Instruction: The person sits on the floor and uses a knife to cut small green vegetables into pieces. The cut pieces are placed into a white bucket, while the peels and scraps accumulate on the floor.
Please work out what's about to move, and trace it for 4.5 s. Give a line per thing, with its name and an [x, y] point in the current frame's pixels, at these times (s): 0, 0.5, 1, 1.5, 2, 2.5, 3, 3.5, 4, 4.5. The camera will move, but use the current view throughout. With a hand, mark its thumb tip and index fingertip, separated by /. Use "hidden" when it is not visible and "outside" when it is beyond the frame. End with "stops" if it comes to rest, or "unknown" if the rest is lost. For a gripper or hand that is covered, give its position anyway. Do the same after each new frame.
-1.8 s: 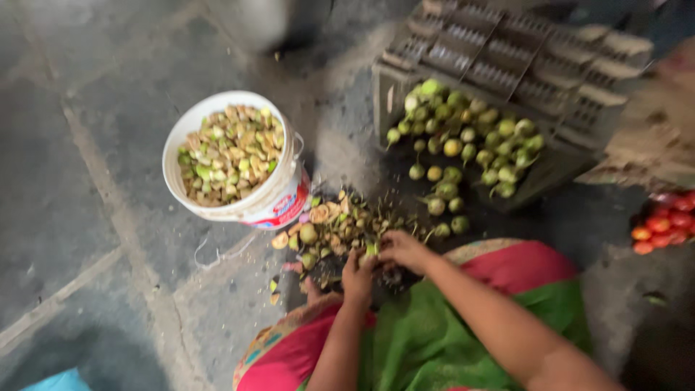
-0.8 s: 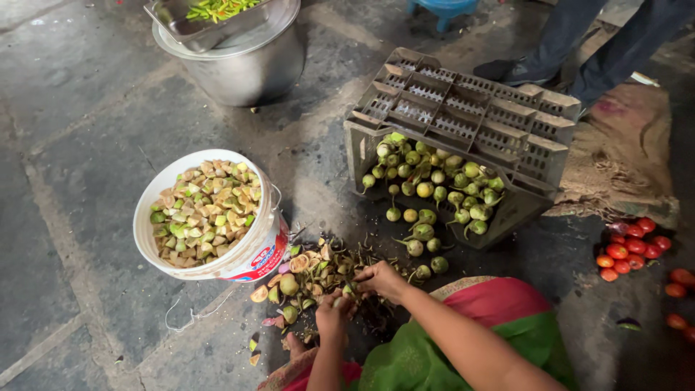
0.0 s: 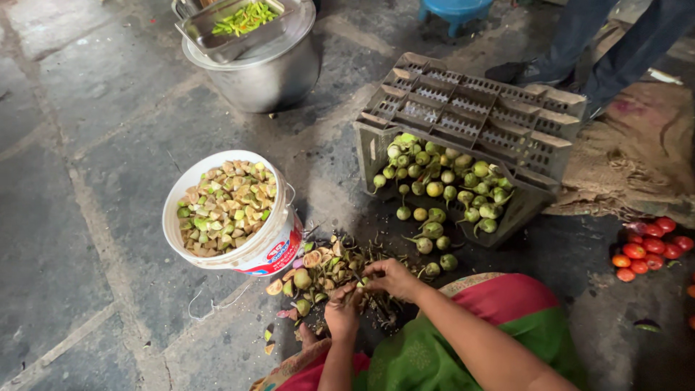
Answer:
cut green eggplant piece: [363, 282] [369, 291] [369, 304] [366, 290] [367, 292] [370, 298] [384, 275] [385, 264] [381, 284] [370, 280]
left hand: [359, 289]/[356, 286] [362, 290]/[362, 287] [364, 302]/[369, 281] [369, 298]/[361, 283] [367, 304]/[360, 293] [360, 295]/[364, 294] [384, 278]/[380, 273] [380, 265]/[375, 257] [382, 274]/[372, 271] [369, 287]/[363, 276]
right hand: [365, 287]/[361, 279] [365, 284]/[360, 279] [372, 286]/[370, 284] [375, 290]/[370, 282] [373, 294]/[368, 288] [366, 284]/[371, 297] [392, 267]/[387, 265] [398, 258]/[395, 257] [392, 273]/[391, 269] [378, 283]/[371, 268]

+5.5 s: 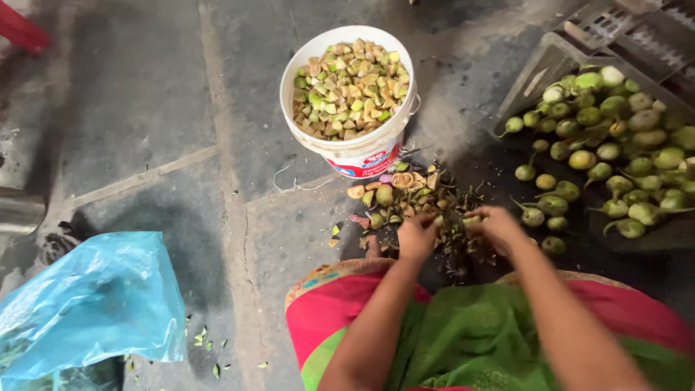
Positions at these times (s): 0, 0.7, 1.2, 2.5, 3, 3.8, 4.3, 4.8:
cut green eggplant piece: [469, 222] hidden hidden [443, 231] [439, 226] [449, 232] [445, 230] [443, 243]
left hand: [436, 219]/[433, 212] [416, 224]/[406, 213] [428, 237]/[416, 226] [440, 242]/[436, 226] [436, 231]/[431, 224] [441, 240]/[440, 226] [443, 240]/[441, 225] [435, 233]/[439, 245]
right hand: [465, 223]/[462, 214] [475, 167]/[473, 147] [466, 246]/[467, 227] [454, 240]/[454, 223] [450, 228]/[448, 218] [453, 241]/[451, 227] [454, 238]/[449, 228] [447, 232]/[447, 242]

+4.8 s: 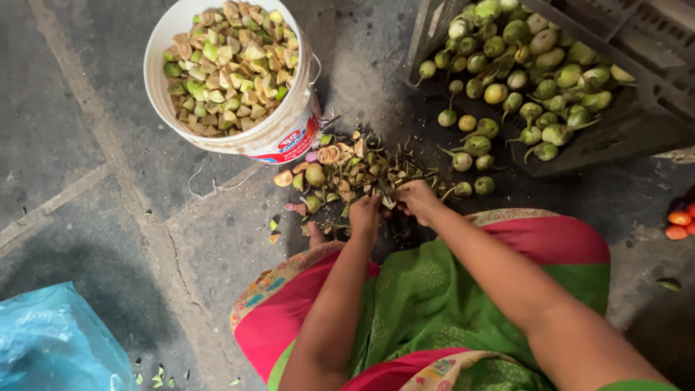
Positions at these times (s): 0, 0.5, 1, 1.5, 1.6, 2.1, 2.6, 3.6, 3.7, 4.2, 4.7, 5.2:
cut green eggplant piece: [389, 202] [389, 200] [380, 192] [381, 200] [382, 197] [386, 189] [385, 195] [374, 196] [378, 195] [380, 191] [383, 200] [384, 203]
left hand: [380, 194]/[386, 205] [386, 206]/[387, 196] [378, 197]/[378, 186] [379, 199]/[379, 196] [377, 199]/[378, 195] [381, 194]/[378, 185] [380, 197]/[379, 194] [371, 202]/[363, 193] [376, 202]/[369, 192] [379, 202]/[374, 191] [374, 195]/[378, 200] [383, 208]/[382, 198]
right hand: [391, 191]/[393, 200] [396, 202]/[391, 188] [393, 192]/[388, 183] [391, 194]/[387, 190] [392, 194]/[387, 190] [391, 193]/[387, 182] [390, 192]/[389, 188] [388, 198]/[387, 193] [387, 199]/[384, 192] [389, 197]/[384, 189] [387, 189]/[388, 197] [392, 199]/[388, 193]

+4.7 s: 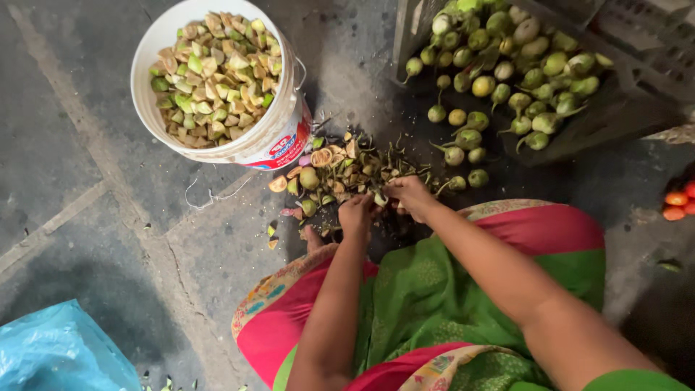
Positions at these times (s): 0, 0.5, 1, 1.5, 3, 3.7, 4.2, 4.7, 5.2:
small round green eggplant: [468, 139] [468, 139] [468, 139] [468, 139] [468, 139] [478, 119] [468, 137] [383, 205] [370, 199]
left hand: [371, 194]/[375, 200] [380, 208]/[379, 197] [372, 198]/[370, 187] [375, 201]/[373, 195] [369, 207]/[384, 206] [130, 58]/[146, 48] [357, 203]/[355, 193] [391, 213]/[384, 192] [373, 208]/[364, 183]
right hand: [383, 188]/[385, 196] [388, 197]/[384, 192] [385, 192]/[380, 184] [386, 194]/[383, 192] [376, 239]/[367, 223] [448, 136]/[447, 131] [466, 135]/[464, 118] [395, 203]/[389, 189] [385, 186]/[382, 186]

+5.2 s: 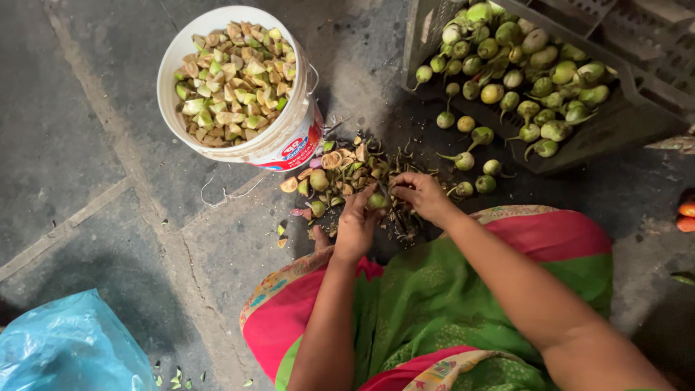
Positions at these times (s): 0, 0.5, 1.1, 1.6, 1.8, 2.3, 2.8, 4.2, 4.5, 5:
small round green eggplant: [377, 201] [380, 201] [362, 196] [386, 201] [389, 198] [389, 199] [381, 182] [390, 195] [390, 197] [384, 183]
left hand: [380, 211]/[372, 186] [381, 209]/[371, 190] [367, 198]/[355, 183] [386, 210]/[380, 188] [391, 212]/[380, 187] [388, 209]/[381, 195] [381, 197]/[374, 184] [390, 206]/[382, 190] [388, 206]/[384, 194] [381, 195]/[378, 186]
right hand: [393, 190]/[390, 190] [393, 191]/[390, 190] [389, 175]/[390, 173] [396, 211]/[388, 189] [398, 208]/[389, 186] [401, 203]/[391, 189] [392, 183]/[386, 174] [400, 203]/[392, 184] [401, 201]/[395, 190] [397, 188]/[392, 179]

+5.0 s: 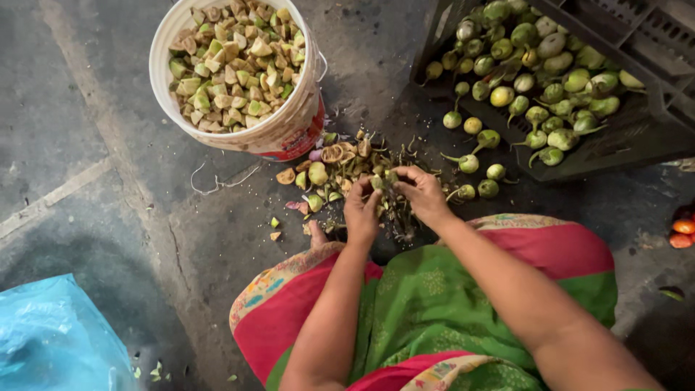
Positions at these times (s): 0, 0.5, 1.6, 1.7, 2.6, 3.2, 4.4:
small round green eggplant: [383, 180] [390, 190] [385, 192] [383, 192] [390, 199] [382, 194] [386, 190]
left hand: [379, 192]/[376, 182] [376, 196]/[372, 182] [380, 197]/[380, 194] [378, 196]/[378, 193] [386, 205]/[388, 199] [380, 198]/[380, 190] [380, 193]/[381, 188]
right hand: [395, 186]/[391, 176] [400, 194]/[394, 183] [393, 195]/[389, 194] [393, 194]/[389, 193] [398, 205]/[392, 185] [395, 195]/[389, 185] [391, 191]/[387, 183]

